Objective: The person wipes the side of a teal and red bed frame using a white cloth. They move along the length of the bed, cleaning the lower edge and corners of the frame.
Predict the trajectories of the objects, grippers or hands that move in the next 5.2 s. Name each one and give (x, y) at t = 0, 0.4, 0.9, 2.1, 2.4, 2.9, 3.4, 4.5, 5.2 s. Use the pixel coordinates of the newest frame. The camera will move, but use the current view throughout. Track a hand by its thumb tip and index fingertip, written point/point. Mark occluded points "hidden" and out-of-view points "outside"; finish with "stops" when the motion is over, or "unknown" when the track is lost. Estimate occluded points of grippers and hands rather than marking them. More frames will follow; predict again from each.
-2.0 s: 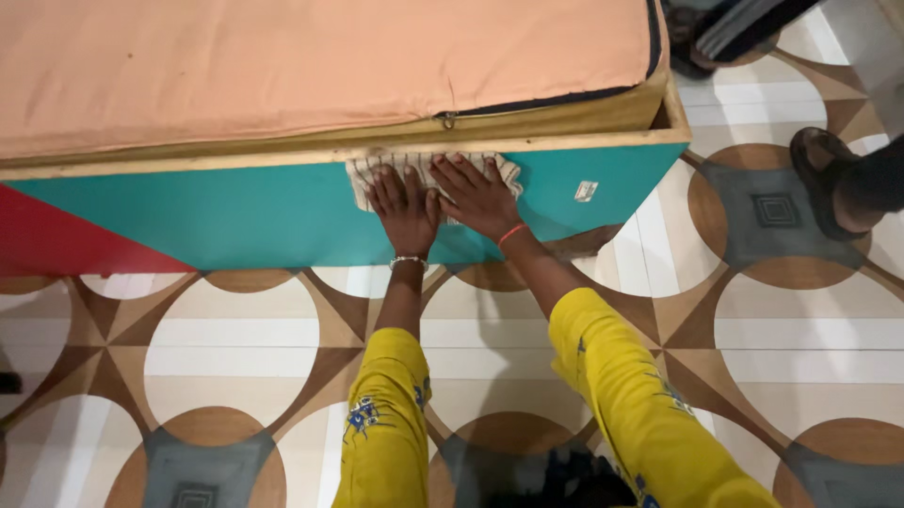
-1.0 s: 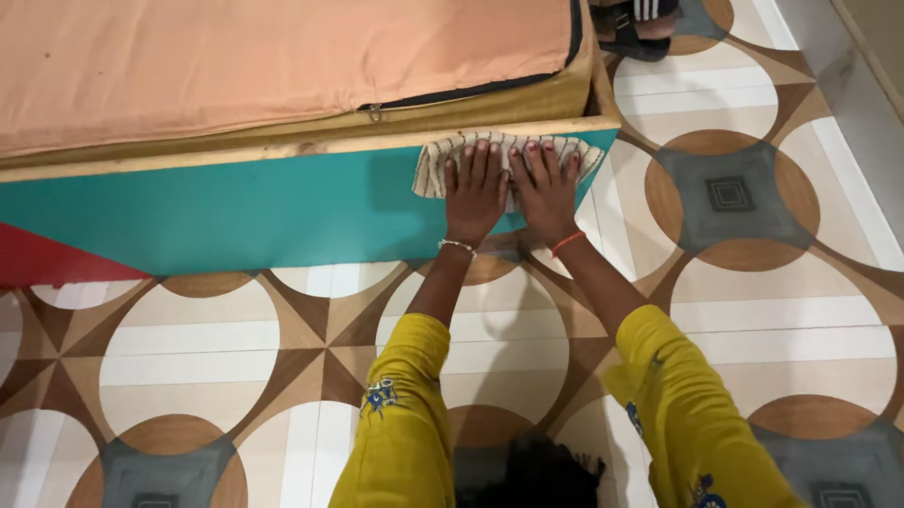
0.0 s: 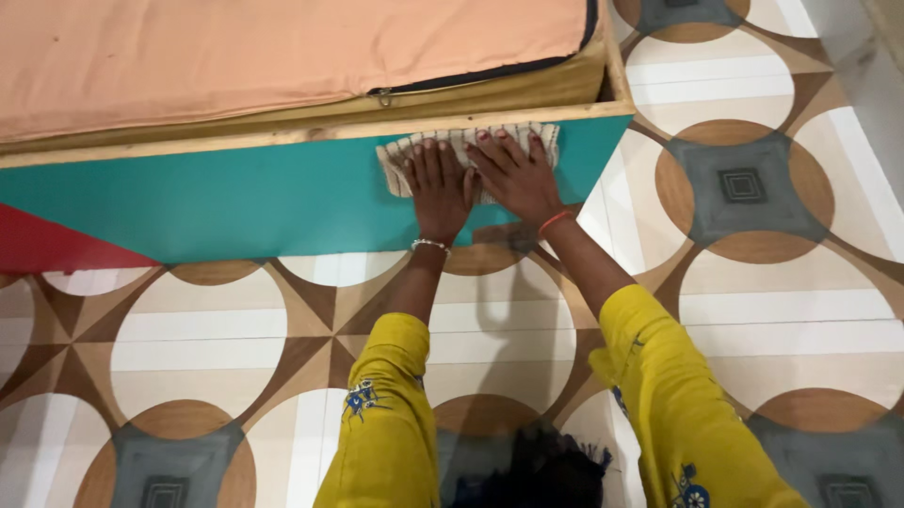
white striped cloth: (469, 161) (531, 149) (453, 171) (521, 160) (479, 172) (432, 185) (522, 176) (385, 183) (336, 177)
left hand: (469, 170)/(443, 144) (527, 163)/(527, 132) (449, 185)/(435, 156) (515, 176)/(515, 146) (473, 185)/(468, 158) (432, 197)/(422, 172) (513, 191)/(515, 162) (392, 195)/(371, 170) (342, 186)/(319, 162)
right hand: (483, 173)/(471, 147) (538, 165)/(539, 137) (457, 185)/(449, 158) (530, 176)/(528, 147) (484, 188)/(481, 159) (448, 200)/(432, 174) (532, 190)/(526, 163) (402, 192)/(384, 172) (347, 193)/(326, 165)

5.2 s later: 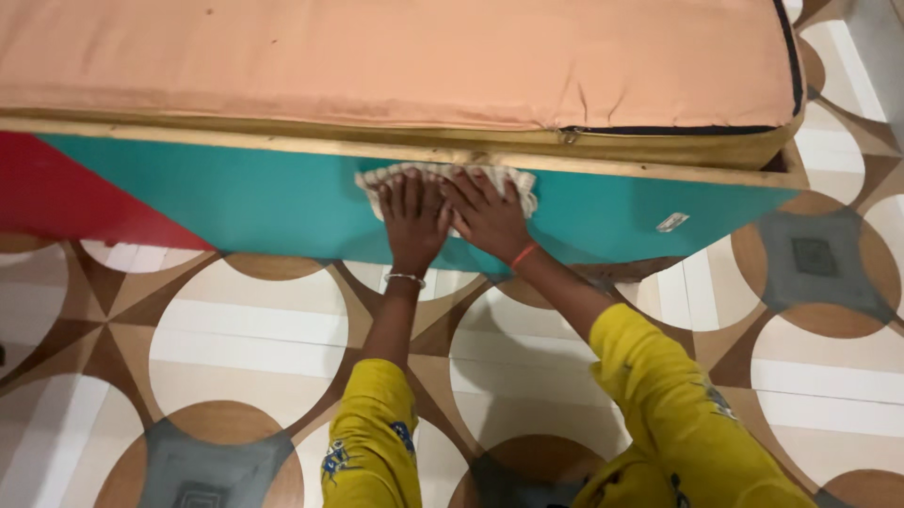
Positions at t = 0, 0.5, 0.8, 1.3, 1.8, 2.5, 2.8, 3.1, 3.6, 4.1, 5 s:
white striped cloth: (446, 193) (436, 189) (503, 189) (514, 192) (417, 198) (462, 198) (476, 200) (444, 197) (384, 192) (435, 194) (452, 193)
left hand: (447, 202)/(431, 176) (442, 196)/(417, 169) (503, 201)/(492, 172) (510, 206)/(511, 177) (414, 208)/(402, 182) (463, 211)/(452, 183) (474, 213)/(469, 185) (431, 209)/(429, 180) (378, 205)/(364, 173) (432, 206)/(423, 177) (447, 218)/(446, 177)
right hand: (453, 210)/(444, 181) (447, 200)/(431, 175) (510, 210)/(507, 183) (515, 210)/(519, 187) (427, 214)/(416, 189) (471, 213)/(465, 189) (482, 215)/(481, 192) (453, 210)/(442, 184) (404, 204)/(380, 179) (441, 210)/(438, 184) (461, 212)/(466, 185)

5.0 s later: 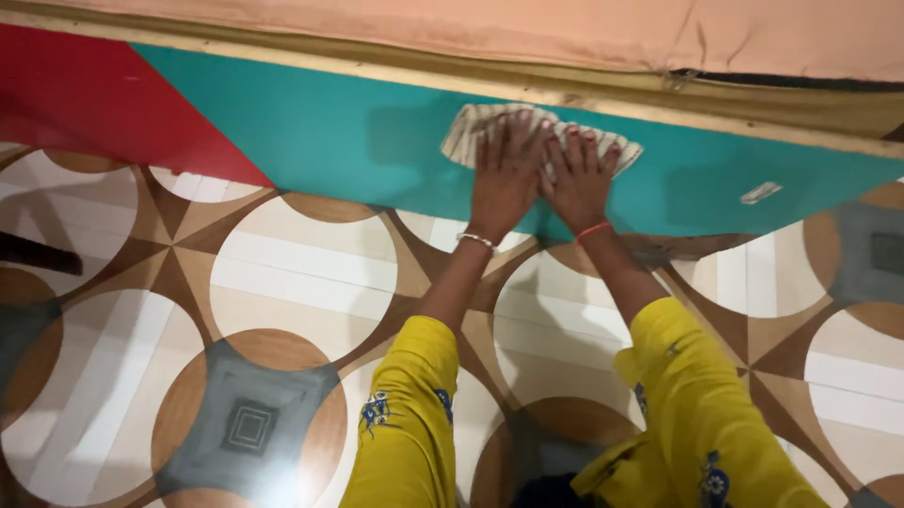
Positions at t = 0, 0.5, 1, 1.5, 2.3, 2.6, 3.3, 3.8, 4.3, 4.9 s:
white striped cloth: (538, 144) (457, 141) (453, 161) (563, 139) (568, 160) (551, 161) (566, 138) (507, 135) (614, 148) (660, 150)
left hand: (532, 169)/(541, 124) (435, 162)/(446, 122) (462, 167)/(438, 136) (566, 157)/(574, 116) (576, 181)/(580, 144) (555, 175)/(555, 135) (564, 163)/(564, 124) (511, 148)/(496, 106) (599, 172)/(618, 131) (643, 171)/(663, 135)
right hand: (539, 168)/(551, 138) (456, 167)/(465, 132) (470, 181)/(462, 154) (573, 172)/(580, 137) (588, 188)/(588, 152) (560, 182)/(568, 149) (570, 160)/(582, 125) (513, 153)/(517, 116) (616, 168)/(623, 133) (645, 163)/(675, 130)

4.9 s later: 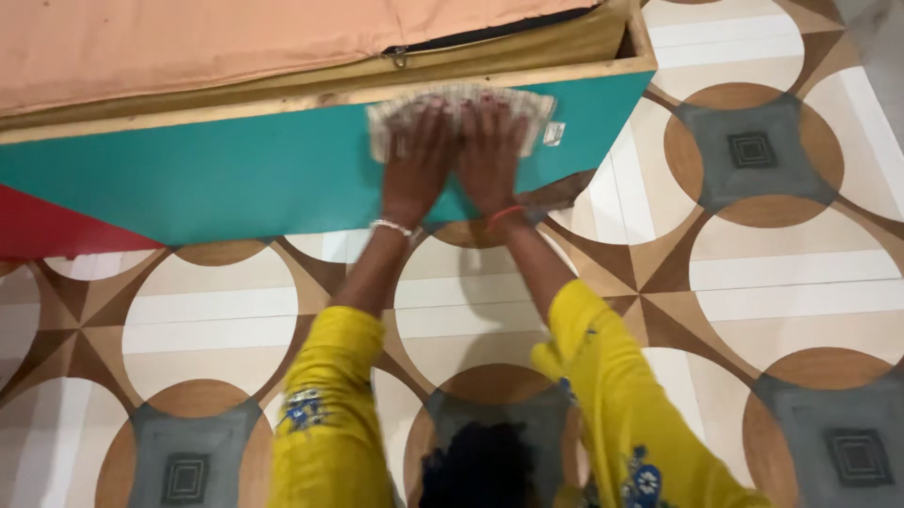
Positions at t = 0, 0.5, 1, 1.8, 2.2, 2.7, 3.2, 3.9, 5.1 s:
white striped cloth: (459, 126) (470, 135) (470, 148) (354, 156) (467, 134) (391, 136) (492, 139) (533, 150) (549, 124)
left hand: (448, 149)/(446, 112) (453, 154)/(453, 121) (451, 163)/(461, 132) (360, 171)/(337, 141) (457, 154)/(454, 118) (386, 158)/(367, 128) (481, 158)/(474, 126) (504, 176)/(524, 142) (536, 145)/(545, 114)
right hand: (461, 140)/(466, 104) (479, 148)/(481, 116) (467, 156)/(488, 128) (363, 165)/(353, 135) (469, 141)/(478, 109) (395, 153)/(392, 121) (488, 148)/(498, 118) (530, 160)/(557, 127) (553, 127)/(584, 92)

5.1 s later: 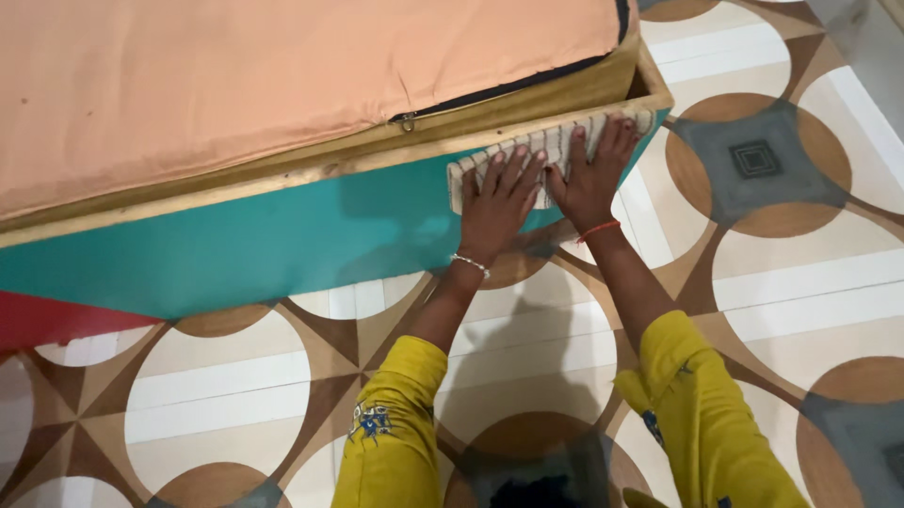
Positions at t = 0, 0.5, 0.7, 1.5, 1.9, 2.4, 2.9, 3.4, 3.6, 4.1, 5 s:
white striped cloth: (547, 161) (535, 202) (510, 212) (443, 199) (504, 175) (525, 187) (491, 190) (557, 167) (570, 169) (428, 218) (266, 231)
left hand: (535, 184)/(541, 154) (508, 220)/(532, 195) (474, 232)/(503, 207) (437, 222)/(431, 188) (492, 195)/(499, 162) (510, 211)/(529, 178) (463, 214)/(492, 180) (550, 187)/(561, 148) (558, 184)/(573, 154) (417, 234)/(416, 203) (274, 236)/(247, 213)
right hand: (549, 161)/(579, 126) (537, 207)/(564, 176) (514, 224)/(537, 189) (457, 209)/(469, 169) (512, 182)/(530, 144) (526, 193)/(553, 158) (503, 204)/(513, 170) (557, 183)/(583, 145) (565, 174)/(611, 135) (433, 220)/(464, 192) (282, 238)/(260, 212)

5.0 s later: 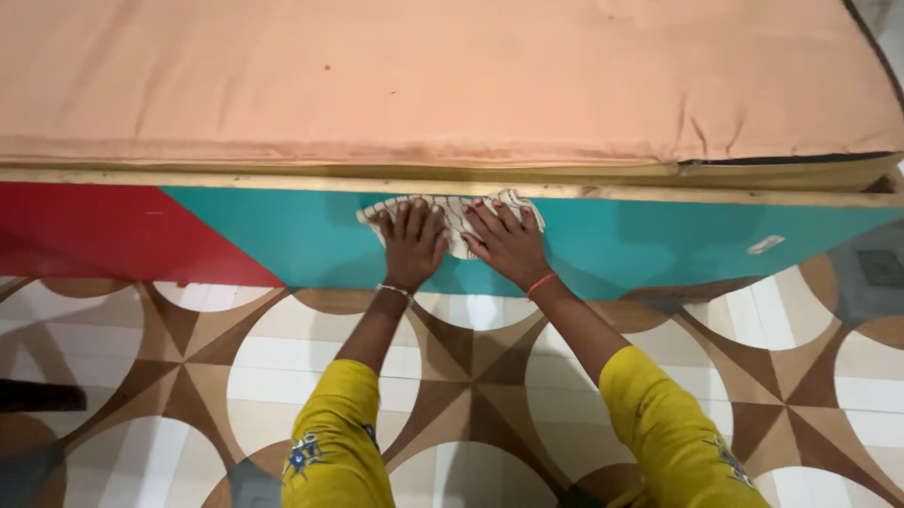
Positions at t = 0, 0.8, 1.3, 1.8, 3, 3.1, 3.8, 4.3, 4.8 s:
white striped cloth: (452, 224) (474, 230) (397, 225) (387, 227) (514, 236) (497, 237) (374, 236) (469, 244) (678, 230)
left hand: (445, 230)/(436, 205) (472, 237)/(479, 215) (397, 232)/(394, 208) (399, 240)/(380, 210) (510, 247)/(519, 224) (492, 246)/(498, 225) (377, 251)/(361, 229) (471, 259)/(459, 236) (664, 243)/(689, 217)
right hand: (467, 234)/(468, 207) (480, 238)/(494, 211) (408, 232)/(413, 204) (406, 239)/(398, 211) (517, 248)/(532, 220) (504, 246)/(513, 219) (390, 249)/(377, 225) (488, 257)/(483, 230) (692, 245)/(709, 218)

